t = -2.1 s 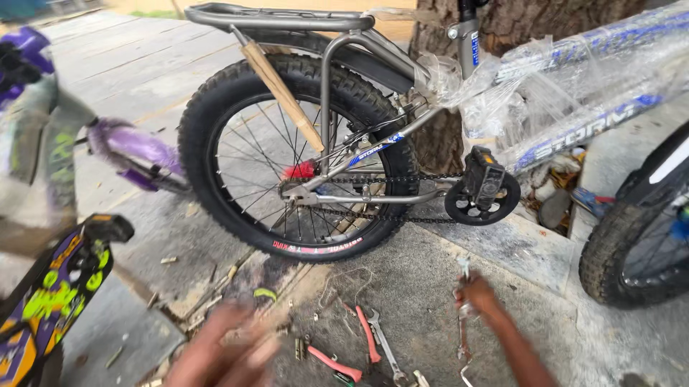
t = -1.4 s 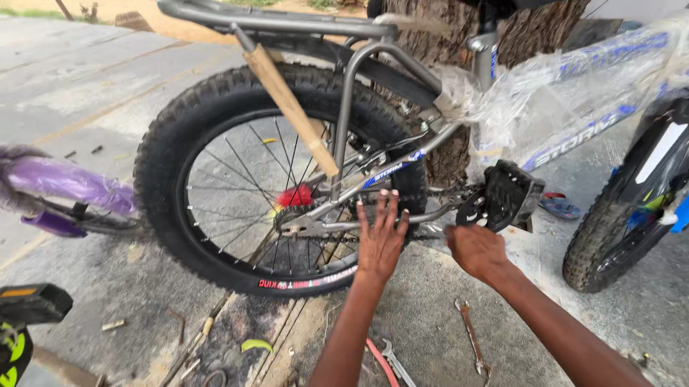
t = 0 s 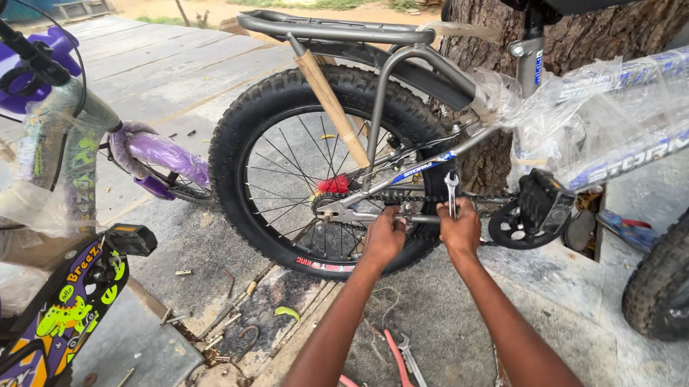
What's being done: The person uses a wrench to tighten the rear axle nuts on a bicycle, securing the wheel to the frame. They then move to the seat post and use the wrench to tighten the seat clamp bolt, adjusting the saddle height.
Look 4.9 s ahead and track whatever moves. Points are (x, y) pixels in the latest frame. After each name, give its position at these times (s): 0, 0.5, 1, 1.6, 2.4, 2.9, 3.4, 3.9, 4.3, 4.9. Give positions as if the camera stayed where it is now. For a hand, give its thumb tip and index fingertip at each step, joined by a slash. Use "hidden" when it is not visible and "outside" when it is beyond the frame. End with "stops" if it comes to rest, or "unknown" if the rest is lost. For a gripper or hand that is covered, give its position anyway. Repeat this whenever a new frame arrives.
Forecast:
small silver open-end wrench: (452, 196) (442, 231) (444, 234) stops
left hand: (402, 220)/(397, 207) (393, 203)/(396, 200) (392, 214)/(396, 205) (397, 215)/(399, 206) (399, 218)/(390, 204) (397, 222)/(385, 203) (397, 217)/(388, 202) (402, 216)/(389, 195) stops
right hand: (438, 206)/(445, 206) (435, 218)/(432, 216) (436, 220)/(432, 218) stops

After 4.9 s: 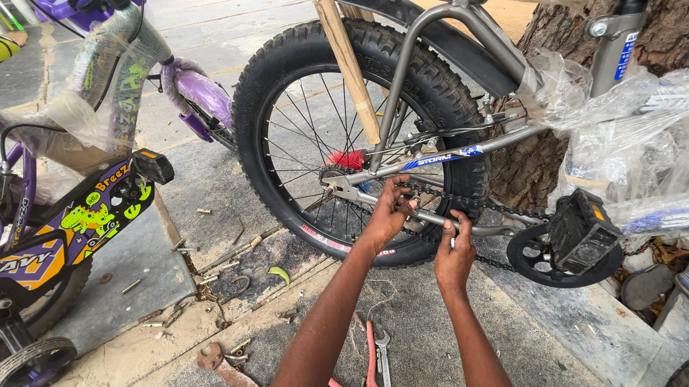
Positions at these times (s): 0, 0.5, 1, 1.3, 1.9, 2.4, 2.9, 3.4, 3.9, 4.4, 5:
small silver open-end wrench: (452, 240) (451, 239) (448, 236) (446, 238) (445, 233) (446, 237) (447, 241) (447, 240) (449, 239) (448, 240) (438, 265)
left hand: (416, 205)/(409, 178) (410, 202)/(410, 176) (406, 203)/(409, 177) (410, 201)/(410, 177) (417, 198)/(411, 172) (416, 206)/(412, 172) (422, 205)/(416, 172) (414, 211)/(398, 169) (406, 203)/(393, 172) (413, 203)/(389, 173) (412, 200)/(401, 175)
right hand: (448, 222)/(451, 213) (448, 221)/(452, 213) (446, 221)/(451, 213) (440, 221)/(448, 215) (438, 221)/(456, 207) (438, 225)/(459, 208) (438, 229)/(457, 212) (438, 229)/(457, 210) (438, 228)/(458, 210) (438, 229)/(458, 211) (436, 201)/(430, 199)

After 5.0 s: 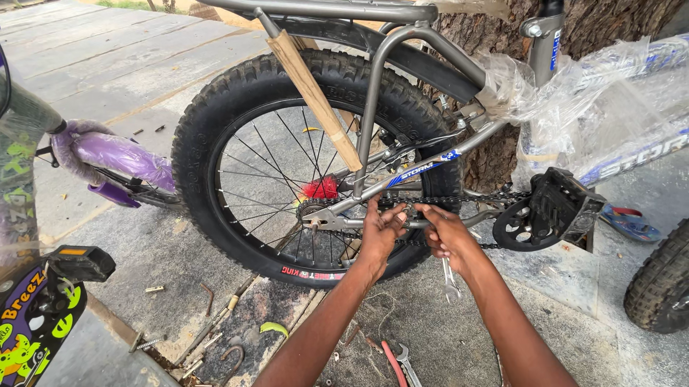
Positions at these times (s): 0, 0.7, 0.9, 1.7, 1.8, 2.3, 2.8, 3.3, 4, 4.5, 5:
small silver open-end wrench: (447, 271) (435, 262) (434, 259) (429, 260) (430, 261) (436, 257) (431, 253) (430, 251) (435, 251) (433, 251) (437, 247)
left hand: (402, 216)/(380, 193) (400, 215)/(379, 201) (399, 214)/(384, 208) (399, 219)/(392, 204) (401, 220)/(394, 203) (400, 222)/(391, 194) (406, 220)/(391, 191) (401, 216)/(392, 192) (402, 224)/(400, 209) stops
right hand: (425, 211)/(416, 210) (413, 201)/(415, 211) (411, 203)/(411, 208) (410, 200)/(412, 209) (411, 198)/(413, 210) (409, 205)/(405, 211) (410, 202)/(407, 206) (407, 194)/(407, 204) (409, 197)/(413, 206) (406, 200)/(416, 209) (414, 199)/(411, 205)

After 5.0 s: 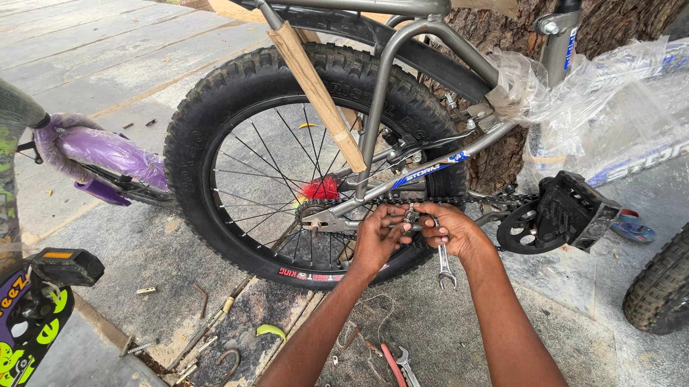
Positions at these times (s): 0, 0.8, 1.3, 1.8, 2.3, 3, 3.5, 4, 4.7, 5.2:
right hand: (418, 204)/(415, 209) (416, 206)/(417, 211) (414, 206)/(415, 211) (413, 205)/(414, 209) (415, 201)/(410, 211) (412, 205)/(413, 213) (415, 201)/(416, 211) (424, 194)/(408, 193) (420, 198)/(406, 195) (412, 204)/(412, 209)

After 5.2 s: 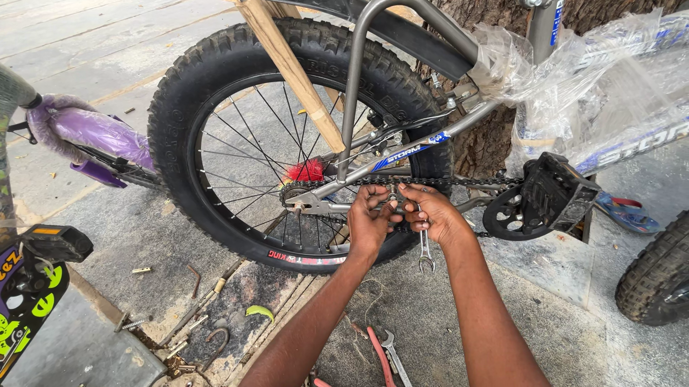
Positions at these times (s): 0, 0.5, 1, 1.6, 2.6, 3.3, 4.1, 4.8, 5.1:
left hand: (393, 203)/(384, 191) (393, 206)/(388, 196) (393, 199)/(383, 203) (389, 199)/(384, 195) (394, 207)/(385, 211) stops

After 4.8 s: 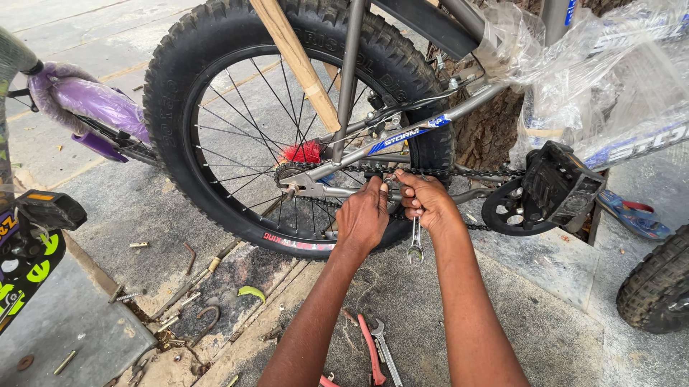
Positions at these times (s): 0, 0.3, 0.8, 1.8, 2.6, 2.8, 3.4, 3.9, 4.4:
small silver open-end wrench: (416, 232) (415, 231) (418, 232) (410, 231) (432, 257) (440, 263) hidden hidden hidden
left hand: (385, 187)/(378, 193) (385, 187)/(378, 192) (386, 185)/(378, 192) (391, 187)/(381, 181) (393, 202)/(382, 174) (394, 206)/(384, 170) (390, 209)/(388, 176) (388, 216)/(381, 183) (378, 232)/(378, 183)
right hand: (399, 171)/(399, 179) (398, 171)/(399, 178) (400, 171)/(397, 178) (398, 172)/(401, 178) (402, 196)/(400, 182) (405, 199)/(403, 185) (404, 222)/(418, 186) stops

